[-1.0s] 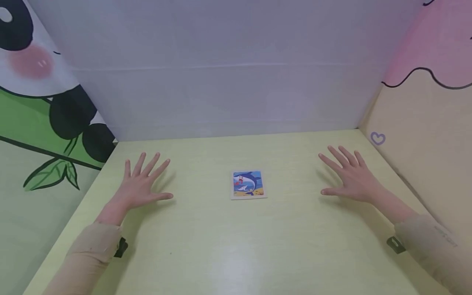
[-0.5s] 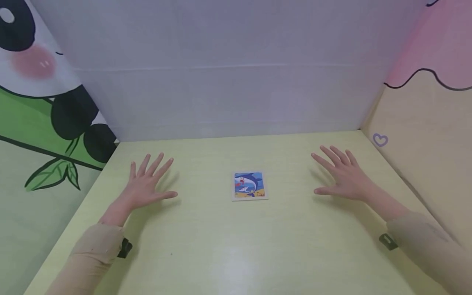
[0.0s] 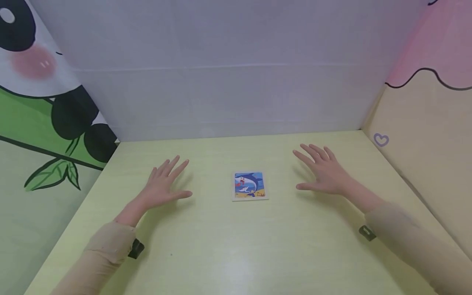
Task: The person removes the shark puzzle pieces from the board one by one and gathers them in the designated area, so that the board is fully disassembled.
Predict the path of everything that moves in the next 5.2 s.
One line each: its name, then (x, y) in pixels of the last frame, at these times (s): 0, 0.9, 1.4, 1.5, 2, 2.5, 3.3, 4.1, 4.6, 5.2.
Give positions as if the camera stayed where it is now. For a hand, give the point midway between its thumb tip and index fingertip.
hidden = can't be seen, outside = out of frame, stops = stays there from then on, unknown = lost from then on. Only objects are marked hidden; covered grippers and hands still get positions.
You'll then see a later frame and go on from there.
left hand: (184, 176) (205, 175) (219, 181) (220, 181) (228, 184) stops
right hand: (289, 169) (268, 167) (259, 169) (257, 170) (251, 176) (251, 179) (251, 177) (249, 178) stops

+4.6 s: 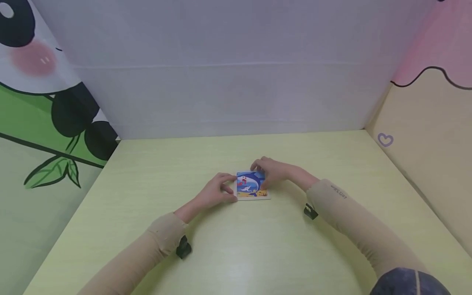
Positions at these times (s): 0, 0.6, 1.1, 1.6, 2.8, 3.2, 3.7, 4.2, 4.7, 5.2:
light blue corner puzzle piece: (260, 175) (259, 175) (259, 176) (260, 174) (279, 170) (296, 167) (311, 167) (317, 168) stops
right hand: (249, 179) (249, 179) (249, 180) (250, 176) (270, 169) (287, 166) (303, 166) (308, 166) stops

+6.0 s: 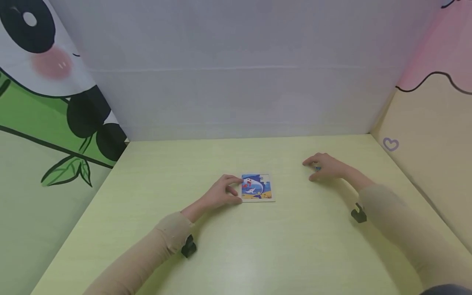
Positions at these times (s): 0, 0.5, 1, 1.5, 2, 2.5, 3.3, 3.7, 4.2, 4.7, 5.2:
dark blue edge puzzle piece: (256, 178) (256, 178) (256, 178) (256, 177) (256, 177) (256, 177) (262, 173) (270, 171) (284, 170) (298, 169) (301, 170)
right hand: (299, 171) (268, 170) (253, 178) (251, 178) (249, 178) (249, 178) (256, 173) (265, 171) (279, 170) (293, 170) (297, 170)

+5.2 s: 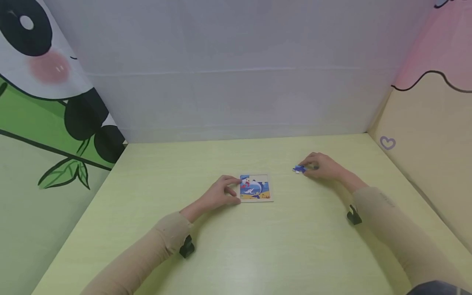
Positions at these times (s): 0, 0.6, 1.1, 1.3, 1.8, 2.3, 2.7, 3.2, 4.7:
right hand: (295, 169) (297, 169) (298, 169) (298, 170) (298, 169) (298, 169) (298, 170) (292, 168) (242, 181)

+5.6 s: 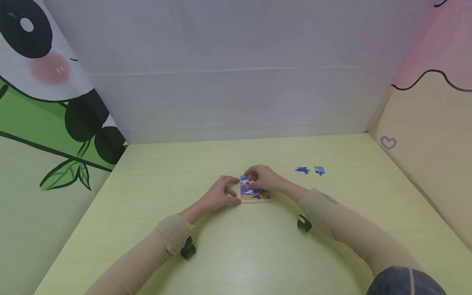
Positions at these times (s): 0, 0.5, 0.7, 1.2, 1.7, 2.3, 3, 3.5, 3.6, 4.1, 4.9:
blue and white corner puzzle piece: (245, 179) (245, 178) (245, 178) (245, 177) (245, 178) (247, 177) (264, 169) (279, 169) (281, 169) (286, 171) (286, 171)
right hand: (240, 180) (240, 180) (240, 180) (239, 179) (239, 179) (239, 177) (258, 167) (273, 167) (275, 168) (280, 171) (280, 170)

